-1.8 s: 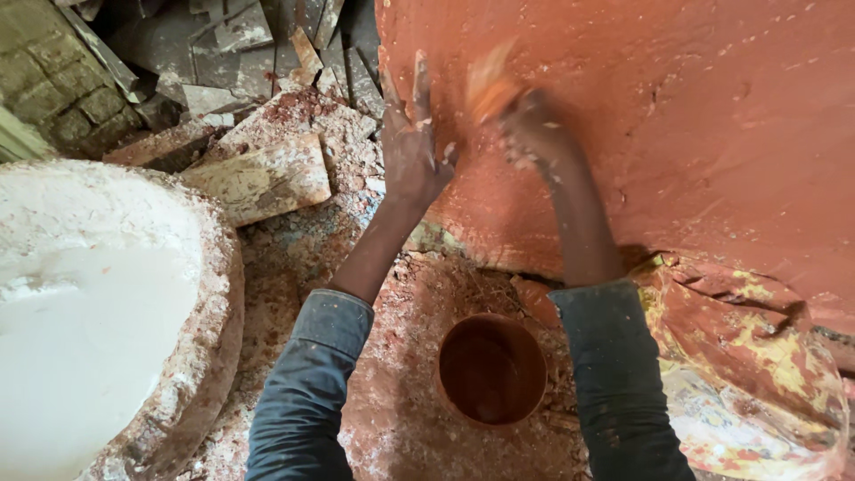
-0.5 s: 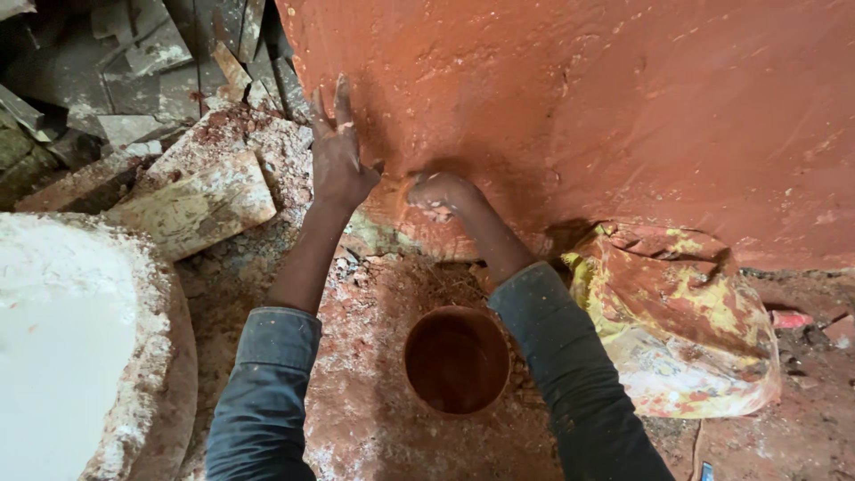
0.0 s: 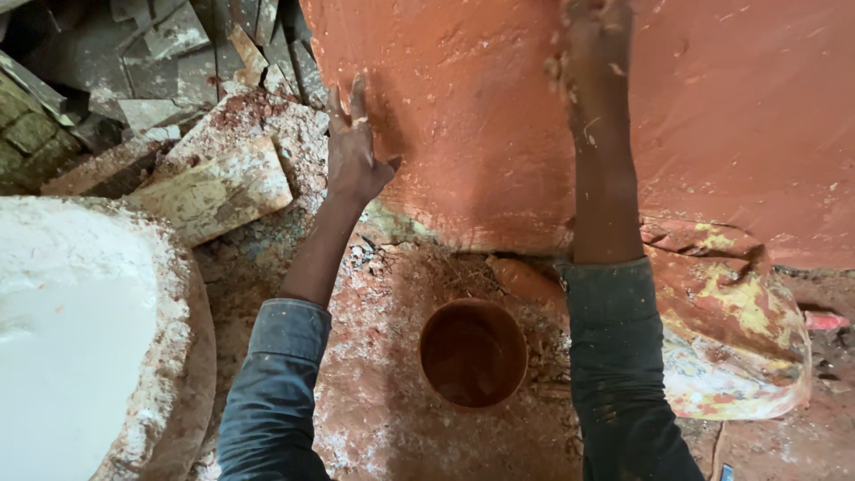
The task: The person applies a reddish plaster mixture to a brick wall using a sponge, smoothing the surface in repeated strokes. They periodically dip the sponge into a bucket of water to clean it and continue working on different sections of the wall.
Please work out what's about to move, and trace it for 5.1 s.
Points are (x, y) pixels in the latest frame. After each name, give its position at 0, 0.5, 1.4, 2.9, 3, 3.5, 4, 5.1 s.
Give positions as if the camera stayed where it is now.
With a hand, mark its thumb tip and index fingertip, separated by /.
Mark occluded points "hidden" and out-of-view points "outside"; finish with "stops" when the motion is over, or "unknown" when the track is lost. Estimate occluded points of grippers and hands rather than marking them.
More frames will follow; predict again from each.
orange paint-coated brush: (450, 122) (471, 55) (444, 116) (461, 92) (460, 89) (470, 17) (436, 152) (447, 90)
left hand: (400, 164)/(353, 76) (402, 157)/(363, 76) (375, 153)/(321, 78) (385, 165)/(347, 86) (388, 167)/(350, 87) (392, 156)/(354, 81) (396, 154)/(355, 81) (400, 152)/(362, 82)
right hand: (582, 25)/(601, 10) (456, 89)/(461, 88) (447, 137)/(453, 119) (462, 118)/(467, 111) (460, 116)/(465, 110) (480, 48)/(486, 57) (441, 162)/(437, 136) (454, 104)/(461, 116)

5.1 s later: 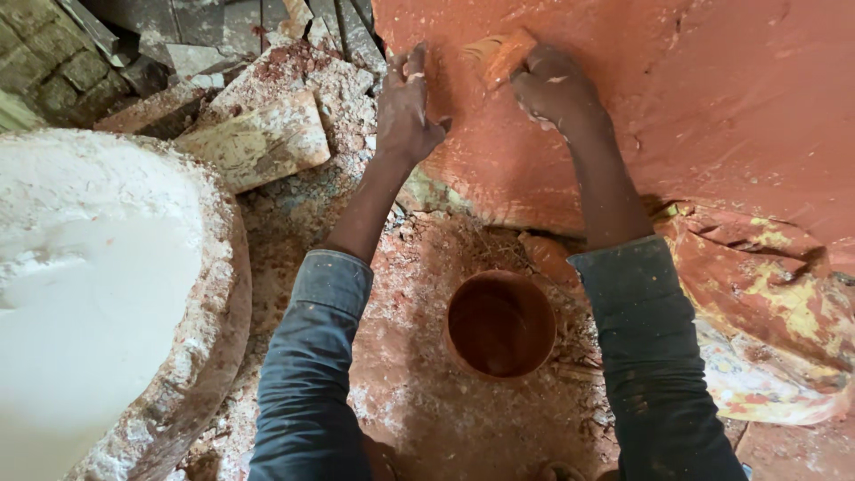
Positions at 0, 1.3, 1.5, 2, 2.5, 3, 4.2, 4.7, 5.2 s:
orange paint-coated brush: (508, 57) (505, 61) (506, 69) (505, 66) (502, 63) (493, 67) hidden (489, 307) (463, 156)
left hand: (448, 122)/(417, 44) (445, 118)/(414, 38) (444, 119)/(412, 38) (443, 119)/(415, 39) (441, 123)/(411, 46) (440, 121)/(416, 44) (473, 292)/(493, 270) (422, 213)/(438, 192) (410, 184)/(423, 150)
right hand: (513, 73)/(518, 87) (511, 74)/(517, 90) (512, 81)/(510, 82) (510, 81)/(517, 94) (504, 73)/(520, 96) (503, 79)/(516, 100) (487, 369)/(475, 352) (502, 305)/(492, 291) (481, 166)/(480, 160)

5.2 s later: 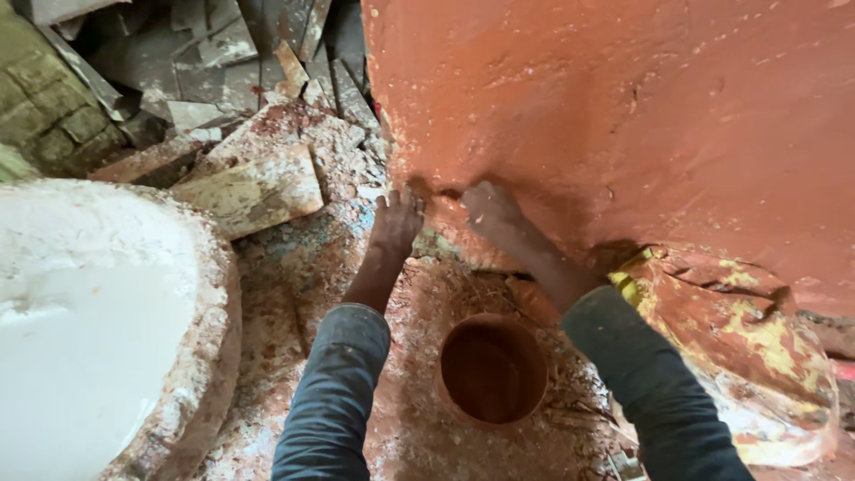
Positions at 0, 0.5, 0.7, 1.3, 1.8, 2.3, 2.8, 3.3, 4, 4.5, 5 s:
orange paint-coated brush: (452, 203) (482, 106) (472, 94) (421, 229) (442, 133) (426, 112) (413, 219) (466, 40) (467, 171) (514, 247) (520, 246)
left hand: (402, 230)/(414, 198) (384, 239)/(397, 196) (388, 232)/(392, 191) (389, 239)/(395, 208) (360, 239)/(377, 199) (377, 232)/(389, 211) (371, 233)/(393, 197) (384, 201)/(415, 167) (389, 219)/(437, 187) (406, 224)/(450, 204) (412, 227)/(437, 187)
right hand: (470, 213)/(468, 207) (510, 142)/(504, 91) (499, 151)/(499, 93) (436, 243)/(435, 244) (444, 164)/(455, 142) (433, 155)/(444, 137) (415, 226)/(411, 222) (465, 105)/(474, 103) (468, 202)/(477, 200) (514, 233)/(512, 242) (500, 254)/(497, 271)

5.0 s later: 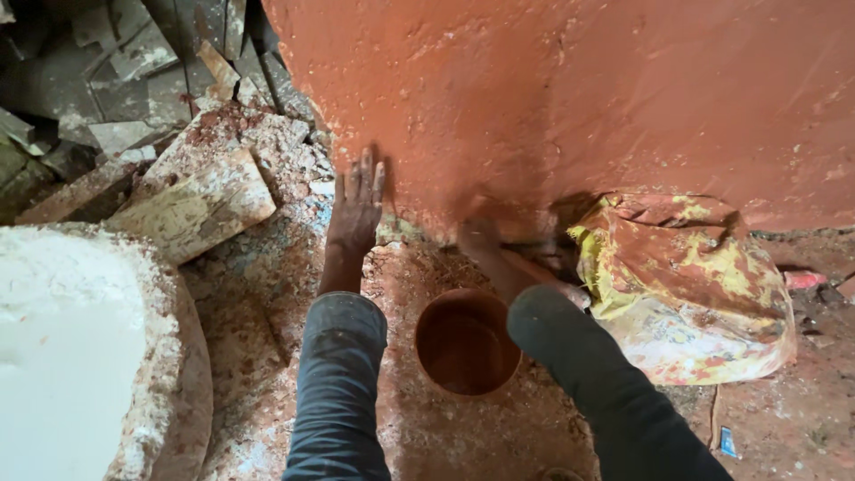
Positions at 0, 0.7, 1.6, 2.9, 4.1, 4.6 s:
orange paint-coated brush: (474, 208) (466, 200) (393, 211) (382, 199) (393, 135) (385, 50)
left hand: (359, 206)/(376, 162) (319, 215)/(341, 169) (334, 202)/(352, 143) (340, 206)/(346, 154) (286, 195)/(311, 146) (299, 155)/(307, 88)
right hand: (456, 219)/(457, 237) (456, 214)/(461, 222) (401, 232)/(412, 224) (389, 219)/(388, 208) (406, 173)/(423, 151) (393, 111)/(410, 100)

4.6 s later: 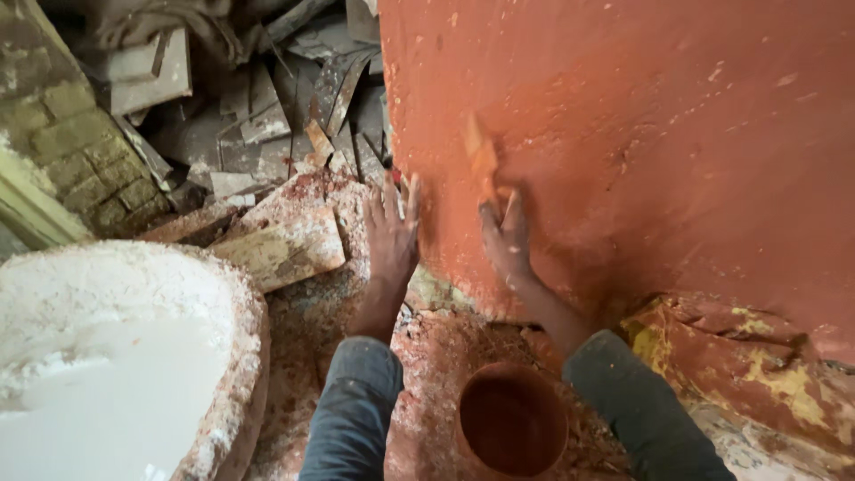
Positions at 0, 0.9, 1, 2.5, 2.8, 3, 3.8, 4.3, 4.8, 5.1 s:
orange paint-coated brush: (482, 158) (461, 257) (485, 307) (552, 216) (518, 84) (494, 82) (491, 85) (459, 96) (453, 95) (444, 92)
left hand: (393, 230)/(414, 179) (444, 337)/(442, 304) (441, 372)/(441, 342) (448, 132)/(408, 110) (466, 128)/(425, 100) (455, 127)/(420, 102) (461, 136)/(429, 112) (445, 134)/(416, 116) (433, 129)/(407, 112) (437, 124)/(404, 106)
right hand: (482, 205)/(495, 198) (479, 274)/(483, 250) (498, 310)/(491, 289) (585, 228)/(563, 196) (534, 120)/(531, 119) (511, 117)/(511, 119) (491, 122)/(492, 111) (474, 140)/(477, 121) (463, 134)/(462, 123) (452, 131)/(454, 119)

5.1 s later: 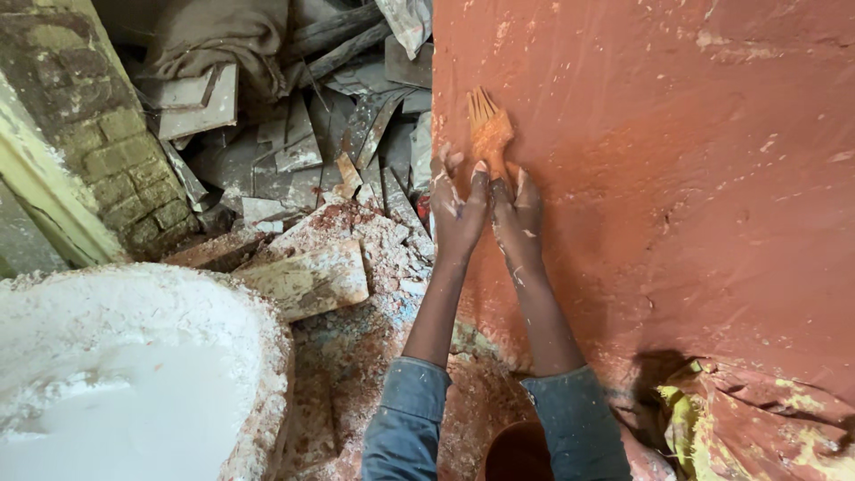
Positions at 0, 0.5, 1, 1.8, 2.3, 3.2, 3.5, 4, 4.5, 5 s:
orange paint-coated brush: (490, 135) (500, 126) (487, 136) (478, 141) (484, 162) (492, 159) (488, 167) (479, 153) (487, 160) (495, 157)
left hand: (481, 166)/(448, 145) (464, 174)/(440, 151) (467, 172)/(442, 152) (467, 172)/(447, 150) (463, 170)/(443, 150) (453, 172)/(440, 159) (451, 169)/(440, 159) (453, 173)/(446, 162) stops
right hand: (496, 174)/(498, 161) (498, 173)/(499, 165) (490, 175)/(488, 173) (482, 180)/(480, 174) (483, 197)/(480, 210) (482, 197)/(478, 199) (477, 203)/(477, 206) (476, 200)/(492, 186) (482, 206)/(491, 198) (486, 200)/(489, 198)

